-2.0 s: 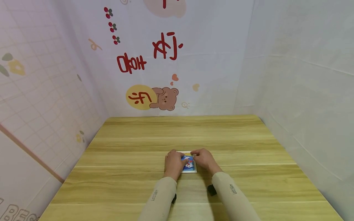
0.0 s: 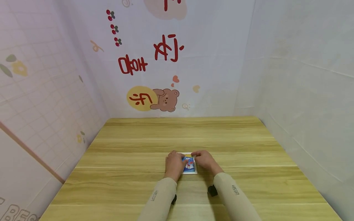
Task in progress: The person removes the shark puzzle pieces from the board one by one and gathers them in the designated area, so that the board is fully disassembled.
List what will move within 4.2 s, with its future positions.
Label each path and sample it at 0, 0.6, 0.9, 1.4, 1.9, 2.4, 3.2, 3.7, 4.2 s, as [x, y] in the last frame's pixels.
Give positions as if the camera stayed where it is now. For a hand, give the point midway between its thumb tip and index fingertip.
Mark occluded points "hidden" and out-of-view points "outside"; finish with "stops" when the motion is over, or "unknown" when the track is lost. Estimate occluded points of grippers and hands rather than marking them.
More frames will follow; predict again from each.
yellow and light blue corner puzzle piece: [191, 157] [191, 157] [191, 157] [191, 156] [190, 156] [192, 154] [202, 152] stops
left hand: [186, 160] [186, 160] [186, 160] [186, 160] [186, 160] [186, 161] [183, 159] [176, 161] [177, 162]
right hand: [194, 159] [194, 159] [194, 158] [193, 158] [191, 157] [193, 155] [204, 152] stops

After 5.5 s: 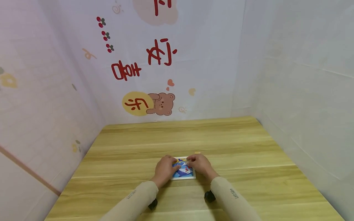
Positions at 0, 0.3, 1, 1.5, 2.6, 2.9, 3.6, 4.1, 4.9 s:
shark fin edge puzzle piece: [182, 161] [182, 161] [181, 162] [182, 160] [203, 147] [211, 148] [209, 151] [209, 153] hidden
right hand: [186, 164] [185, 165] [185, 162] [185, 161] [207, 146] [215, 149] [213, 153] [213, 154] [200, 155]

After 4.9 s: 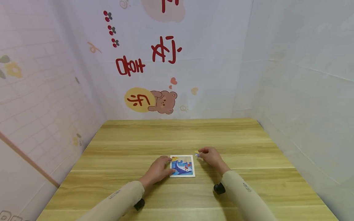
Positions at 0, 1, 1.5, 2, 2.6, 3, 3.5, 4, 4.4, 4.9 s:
orange-yellow and blue corner puzzle piece: [174, 160] [174, 160] [174, 160] [174, 160] [174, 160] [174, 160] [174, 158] [175, 158] [181, 155] [206, 147]
right hand: [199, 155] [181, 160] [178, 161] [176, 162] [176, 162] [177, 161] [176, 160] [175, 158] [182, 156] [208, 147]

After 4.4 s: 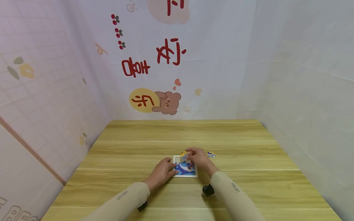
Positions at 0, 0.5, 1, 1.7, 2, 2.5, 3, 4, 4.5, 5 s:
orange-yellow and blue corner puzzle piece: [185, 155] [209, 148] [225, 149] [222, 153] stops
right hand: [186, 156] [211, 147] [228, 150] [225, 154] [225, 154] [225, 154] [210, 155] [192, 166] stops

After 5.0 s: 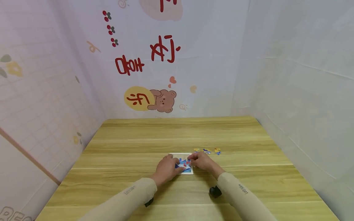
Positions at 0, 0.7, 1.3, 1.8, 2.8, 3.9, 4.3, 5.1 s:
blue puzzle piece with red spots: [188, 163] [187, 163] [187, 162] [187, 163] [200, 161] [199, 162] [198, 162] hidden
right hand: [189, 164] [188, 164] [189, 164] [189, 164] [202, 160] [200, 163] [199, 162] [183, 164]

